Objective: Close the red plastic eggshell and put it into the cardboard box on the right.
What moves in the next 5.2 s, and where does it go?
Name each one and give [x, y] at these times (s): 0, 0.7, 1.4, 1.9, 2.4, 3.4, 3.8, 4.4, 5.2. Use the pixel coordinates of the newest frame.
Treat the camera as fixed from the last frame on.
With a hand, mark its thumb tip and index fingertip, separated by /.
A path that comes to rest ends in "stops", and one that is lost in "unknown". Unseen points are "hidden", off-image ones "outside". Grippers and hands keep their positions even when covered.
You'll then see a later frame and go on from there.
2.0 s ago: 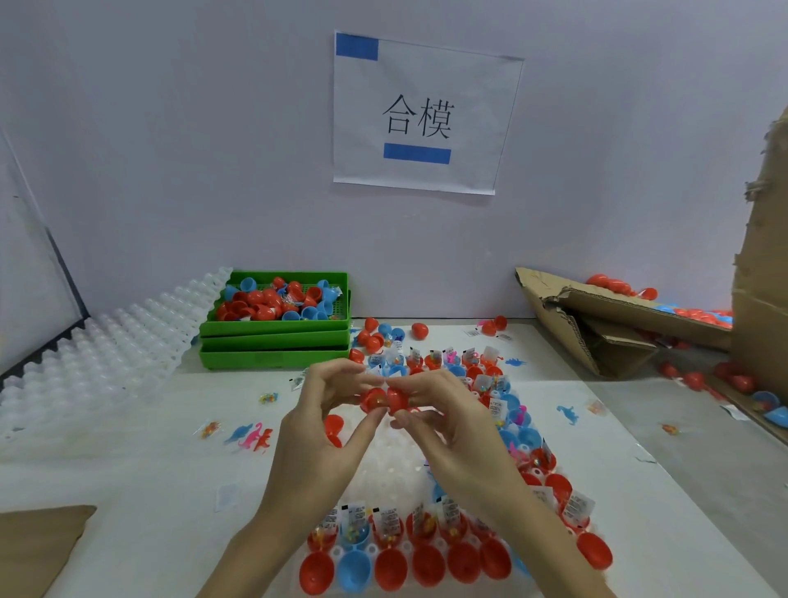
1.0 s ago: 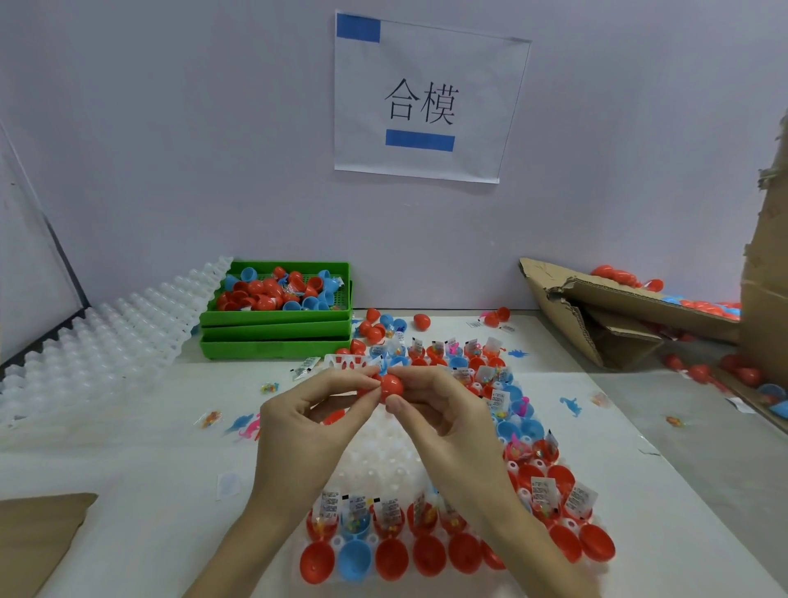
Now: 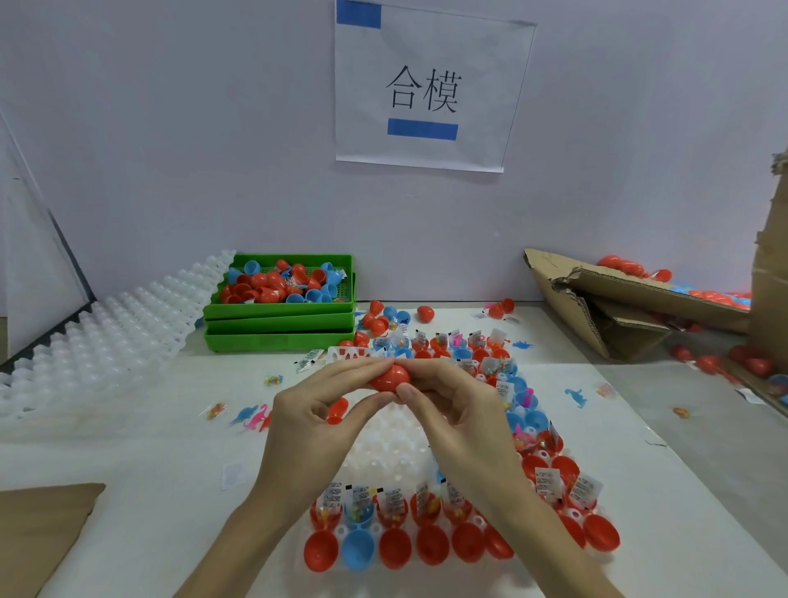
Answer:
red plastic eggshell: [389, 379] [376, 382] [386, 386] [389, 391] [391, 386] [407, 385] [399, 389] [397, 385] [395, 383]
left hand: [389, 398]/[384, 353] [392, 402]/[382, 345] [402, 402]/[405, 367] [401, 403]/[403, 367] [411, 396]/[392, 360] [383, 369]/[393, 378] [384, 382]/[400, 388] [387, 378]/[415, 391] [385, 371]/[412, 377]
right hand: [400, 389]/[395, 358] [383, 396]/[382, 380] [396, 380]/[359, 382] [398, 386]/[366, 389] [393, 386]/[355, 391] [386, 401]/[402, 363] [382, 408]/[392, 365] [383, 408]/[393, 348] [388, 406]/[386, 351]

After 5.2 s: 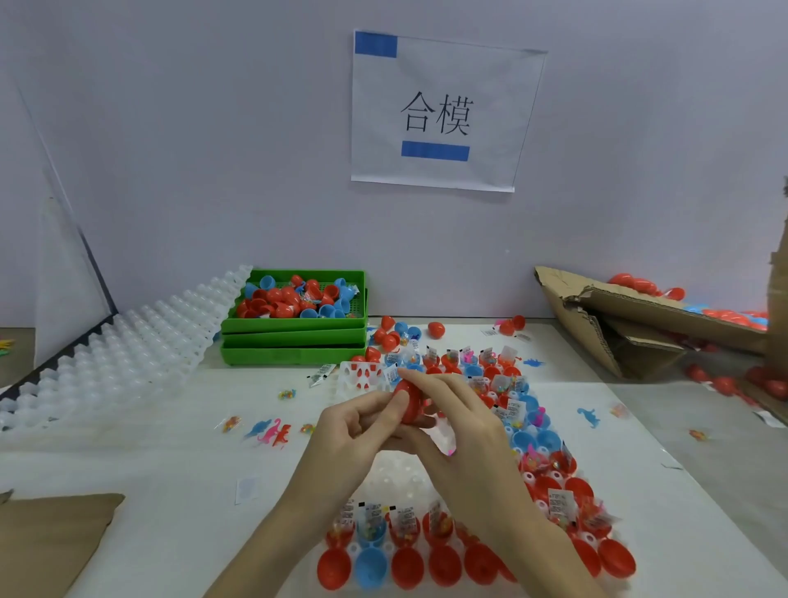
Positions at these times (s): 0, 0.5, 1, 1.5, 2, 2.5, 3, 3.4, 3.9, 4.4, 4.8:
red plastic eggshell: [409, 401] [578, 249] hidden hidden hidden hidden hidden hidden hidden hidden hidden
red plastic eggshell: hidden [419, 403] [419, 403] [419, 403] [418, 398] [387, 400] [401, 402] [401, 400] [393, 393] stops
left hand: [399, 389]/[426, 394] [338, 366]/[375, 401] [364, 401]/[371, 402] [358, 407]/[365, 409] [363, 407]/[369, 411] [380, 393]/[378, 373] [396, 404]/[396, 388] [391, 408]/[395, 386] [385, 412]/[397, 379] [393, 401]/[392, 377] [389, 401]/[394, 370]
right hand: [401, 423]/[400, 368] [569, 240]/[549, 249] [471, 365]/[463, 363] [432, 415]/[406, 401] [418, 404]/[413, 405] [410, 414]/[397, 407] [416, 390]/[410, 367] [410, 389]/[399, 381] [407, 382]/[397, 368] stops

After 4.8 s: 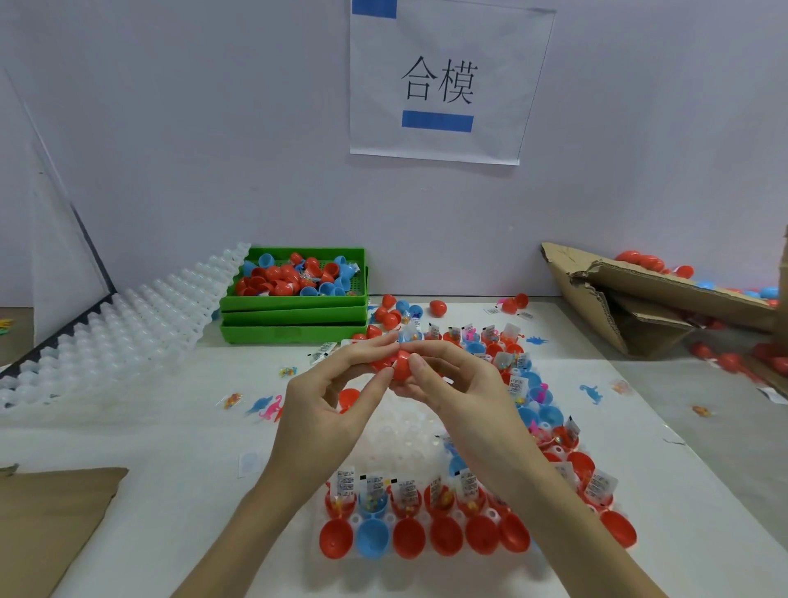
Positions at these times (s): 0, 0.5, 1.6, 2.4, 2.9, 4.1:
red plastic eggshell: [395, 366] [382, 381] [392, 361] [389, 365] [391, 370] [386, 383]
left hand: [390, 376]/[395, 344] [378, 365]/[372, 365] [390, 374]/[381, 338] [404, 377]/[404, 333] [404, 382]/[398, 340] [412, 392]/[392, 350]
right hand: [408, 354]/[396, 343] [389, 378]/[384, 366] [407, 364]/[398, 343] [400, 362]/[362, 370] [402, 359]/[363, 372] [398, 362]/[345, 386]

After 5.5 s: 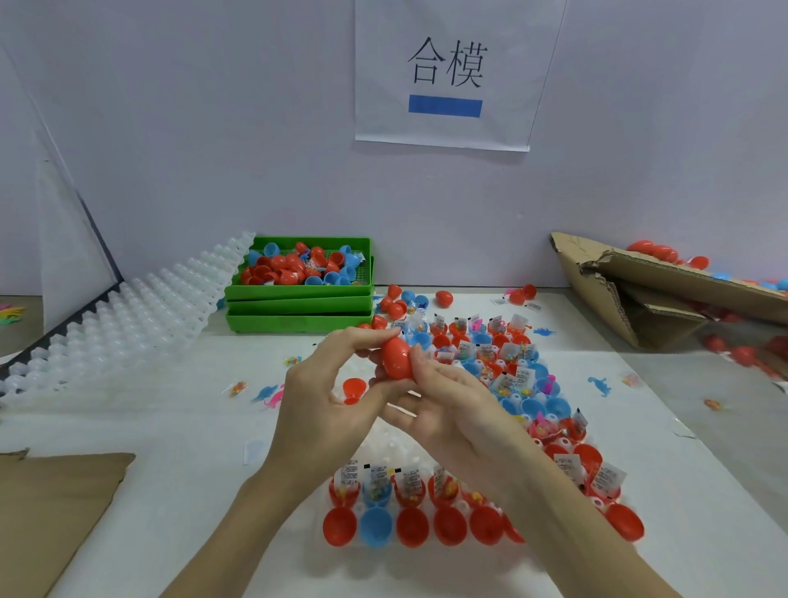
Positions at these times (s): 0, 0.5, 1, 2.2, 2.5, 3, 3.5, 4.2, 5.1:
red plastic eggshell: [396, 359] [415, 359] [405, 365] hidden hidden hidden hidden hidden hidden
red plastic eggshell: hidden hidden hidden [479, 394] [479, 394] [479, 394] [479, 394] [479, 403] [395, 387]
left hand: [407, 380]/[394, 333] [382, 351]/[415, 347] [395, 356]/[417, 355] [346, 353]/[358, 356] [348, 357]/[364, 363] [357, 360]/[371, 368] [358, 363]/[372, 373] [356, 363]/[370, 375] [392, 357]/[400, 350]
right hand: [406, 351]/[367, 363] [385, 371]/[418, 353] [392, 384]/[401, 342] [471, 356]/[460, 350] [461, 372]/[451, 363] [449, 372]/[444, 361] [491, 387]/[482, 383] [490, 409]/[477, 405] [418, 391]/[407, 395]

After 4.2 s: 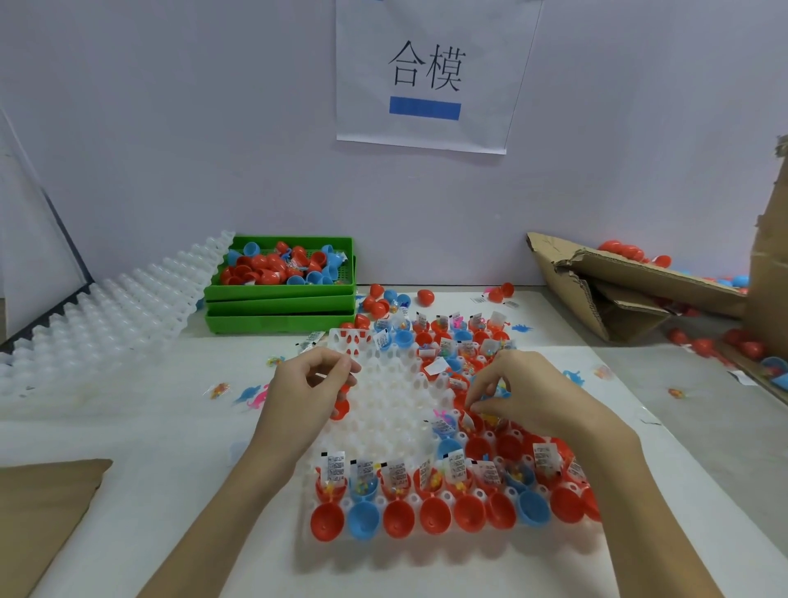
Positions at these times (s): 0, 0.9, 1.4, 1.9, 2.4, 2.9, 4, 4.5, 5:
red plastic eggshell: [462, 396] [382, 381] [378, 366] [378, 357] [377, 352] [382, 352] [368, 354] [381, 352] [378, 351]
left hand: [341, 361]/[355, 372] [377, 354]/[385, 347] [372, 356]/[379, 331] [381, 363]/[381, 344] [379, 355]/[380, 334] [383, 362]/[382, 335] [388, 370]/[376, 326] [399, 368]/[389, 331] [399, 363]/[398, 320]
right hand: [471, 402]/[460, 399] [403, 386]/[393, 390] [384, 378]/[391, 357] [397, 353]/[387, 341] [389, 357]/[385, 343] [397, 350]/[388, 343] [390, 349]/[373, 351] [395, 345]/[351, 360] [395, 349]/[362, 350]

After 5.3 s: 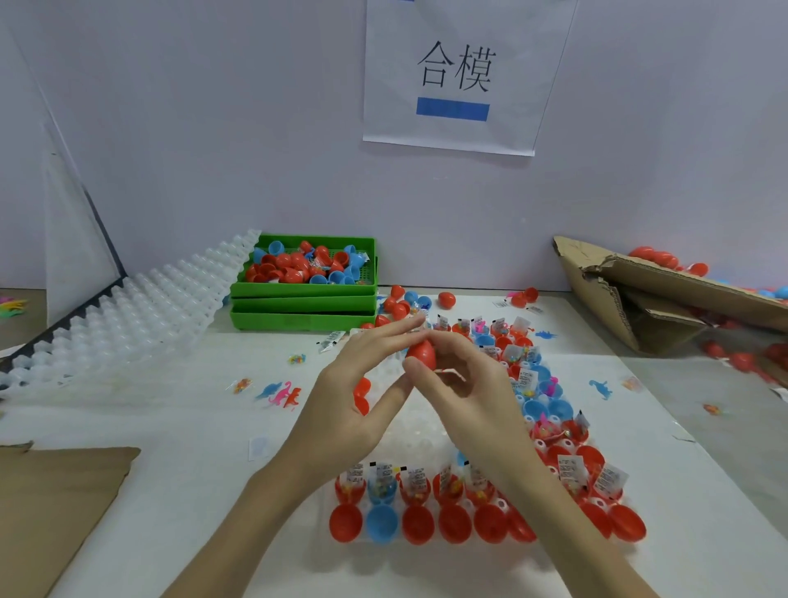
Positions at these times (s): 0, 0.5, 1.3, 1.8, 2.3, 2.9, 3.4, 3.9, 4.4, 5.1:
red plastic eggshell: [421, 356] [425, 358] [409, 365] [397, 357] [404, 349] [408, 352] [410, 362] [405, 348] [391, 344] [405, 349]
left hand: [418, 374]/[424, 325] [396, 370]/[419, 336] [403, 363]/[420, 358] [392, 347]/[406, 339] [390, 347]/[400, 328] [395, 353]/[399, 326] [427, 377]/[415, 339] [422, 364]/[398, 307] [406, 357]/[384, 304] [416, 358]/[419, 328]
right hand: [405, 359]/[408, 335] [403, 371]/[416, 328] [400, 379]/[404, 347] [398, 377]/[408, 338] [406, 363]/[415, 329] [406, 366]/[415, 336] [398, 382]/[419, 342] [407, 371]/[419, 334] [402, 368]/[400, 335] [415, 353]/[372, 350]

